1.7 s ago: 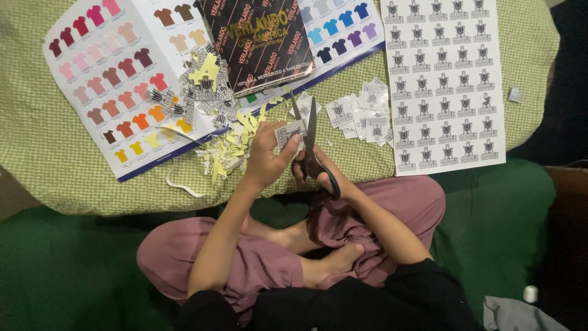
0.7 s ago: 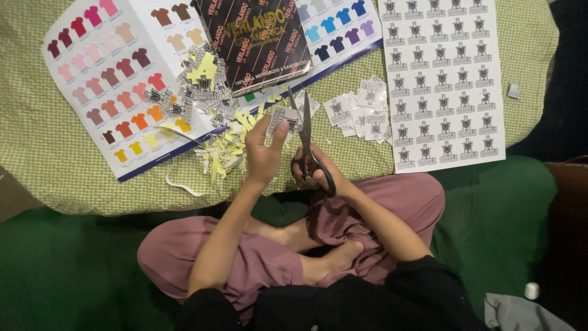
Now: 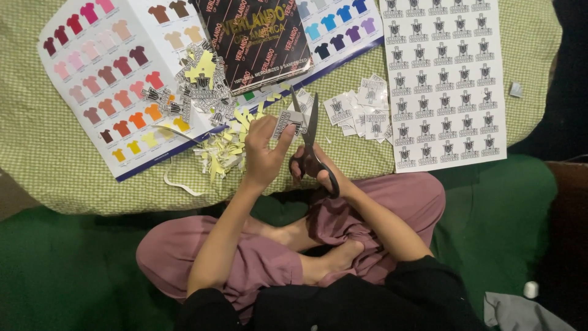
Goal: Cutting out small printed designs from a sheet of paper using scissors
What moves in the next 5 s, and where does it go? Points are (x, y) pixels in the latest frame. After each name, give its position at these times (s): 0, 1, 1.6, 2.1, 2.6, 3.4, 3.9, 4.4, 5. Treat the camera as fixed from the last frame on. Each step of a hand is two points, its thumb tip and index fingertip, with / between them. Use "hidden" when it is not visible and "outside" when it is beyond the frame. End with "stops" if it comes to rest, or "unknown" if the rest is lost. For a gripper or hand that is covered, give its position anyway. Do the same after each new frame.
black-handled scissors: (309, 145) (305, 146) (300, 150) (298, 151) (300, 151) (300, 151) (299, 151) (299, 151) (305, 148)
left hand: (294, 122)/(284, 141) (285, 120)/(280, 139) (279, 119)/(269, 144) (279, 118)/(268, 143) (283, 122)/(267, 144) (284, 125)/(267, 146) (283, 125)/(266, 146) (282, 121)/(267, 143) (290, 130)/(287, 141)
right hand: (330, 176)/(293, 155) (322, 180)/(293, 164) (317, 182)/(292, 168) (318, 184)/(288, 168) (320, 185)/(290, 167) (319, 185)/(292, 169) (318, 185)/(293, 171) (317, 184)/(293, 169) (325, 185)/(290, 165)

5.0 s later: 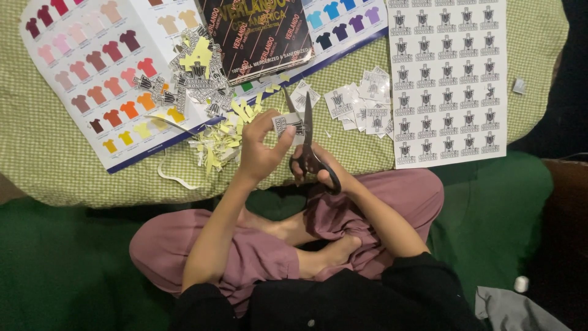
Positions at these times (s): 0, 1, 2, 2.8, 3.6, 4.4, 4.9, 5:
black-handled scissors: (307, 142) (308, 140) (307, 139) (349, 112) (315, 138) stops
small printed logo sticker: (288, 127) (289, 127) (289, 127) (307, 131) (292, 107) (293, 113) stops
left hand: (294, 123)/(289, 134) (296, 123)/(289, 134) (296, 124)/(290, 134) (309, 126)/(300, 132) (299, 112)/(289, 126) (302, 117)/(288, 134) stops
right hand: (327, 180)/(291, 158) (323, 176)/(294, 154) (317, 176)/(293, 155) (319, 133)/(337, 118) (314, 169)/(305, 147) (323, 173)/(299, 156) (321, 169)/(304, 158) (321, 169)/(304, 159)

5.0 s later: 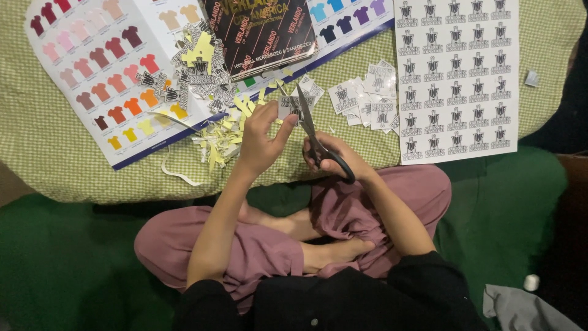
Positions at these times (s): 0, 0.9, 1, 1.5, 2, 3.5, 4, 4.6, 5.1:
left hand: (298, 113)/(280, 132) (295, 110)/(279, 130) (296, 110)/(279, 131) (298, 110)/(279, 131) (296, 112)/(279, 132) (297, 113)/(301, 113) (300, 116)/(300, 121) stops
right hand: (320, 165)/(304, 155) (325, 166)/(299, 153) (324, 167)/(299, 152) (329, 166)/(299, 153) (328, 167)/(301, 152) (331, 167)/(298, 146) (337, 168)/(298, 146) (335, 172)/(298, 145) (327, 171)/(298, 147)

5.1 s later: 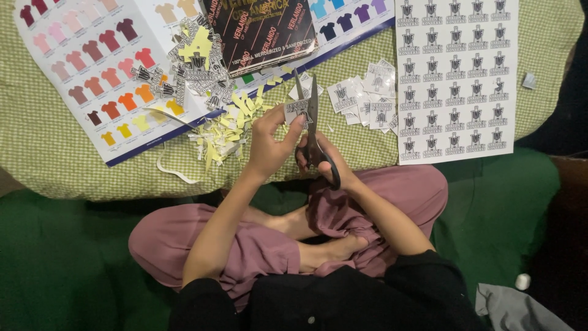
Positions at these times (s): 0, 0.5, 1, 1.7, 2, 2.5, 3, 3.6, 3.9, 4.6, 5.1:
small printed logo sticker: (299, 113) (293, 118) (294, 119) (295, 118) (294, 118) (296, 120) (302, 123) (303, 129) (303, 129) (309, 127) (308, 129)
left hand: (304, 117)/(303, 118) (292, 108)/(294, 129) (296, 109)/(298, 128) (298, 109)/(298, 131) (298, 109)/(298, 131) (297, 110)/(299, 131) (304, 117)/(302, 129) (299, 116)/(298, 134) (299, 116)/(298, 134) (307, 120)/(299, 141) (298, 117)/(296, 131)

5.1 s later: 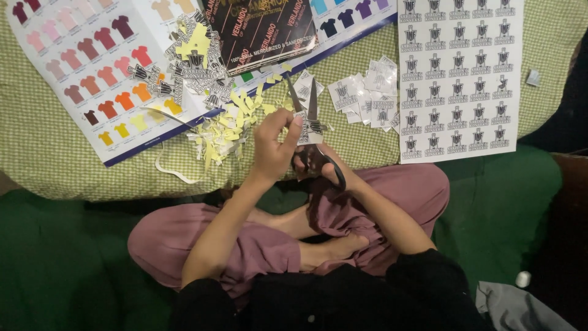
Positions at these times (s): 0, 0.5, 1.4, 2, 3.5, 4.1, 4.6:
black-handled scissors: (311, 136) (310, 137) (310, 133) (358, 106) (315, 140) stops
small printed logo sticker: (308, 128) (309, 130) (310, 129) (318, 125) (306, 109) stops
left hand: (297, 116)/(295, 130) (298, 118)/(295, 135) (299, 119)/(299, 134) (312, 118)/(313, 129) (294, 112)/(296, 123) stops
right hand: (331, 167)/(298, 140) (327, 170)/(294, 147) (317, 171)/(297, 148) (328, 129)/(345, 112) (312, 174)/(302, 148) (319, 171)/(300, 154) (317, 168)/(302, 152)

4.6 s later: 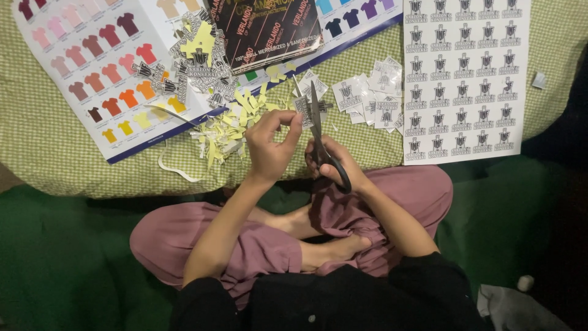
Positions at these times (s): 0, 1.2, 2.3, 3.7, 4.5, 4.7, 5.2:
black-handled scissors: (318, 138) (318, 138) (315, 139) (316, 142) (310, 147) stops
small printed logo sticker: (311, 109) (311, 113) (305, 121) (309, 128) (304, 133) stops
left hand: (298, 113)/(300, 123) (301, 114)/(301, 127) (301, 119)/(301, 129) (301, 122)/(303, 136) (293, 117)/(298, 133) (297, 118)/(300, 136) (301, 121)/(301, 137)
right hand: (321, 168)/(305, 152) (321, 169)/(307, 153) (323, 171)/(297, 150) (335, 184)/(302, 147) (329, 188)/(293, 153) (328, 186)/(294, 149) (326, 185)/(300, 144)

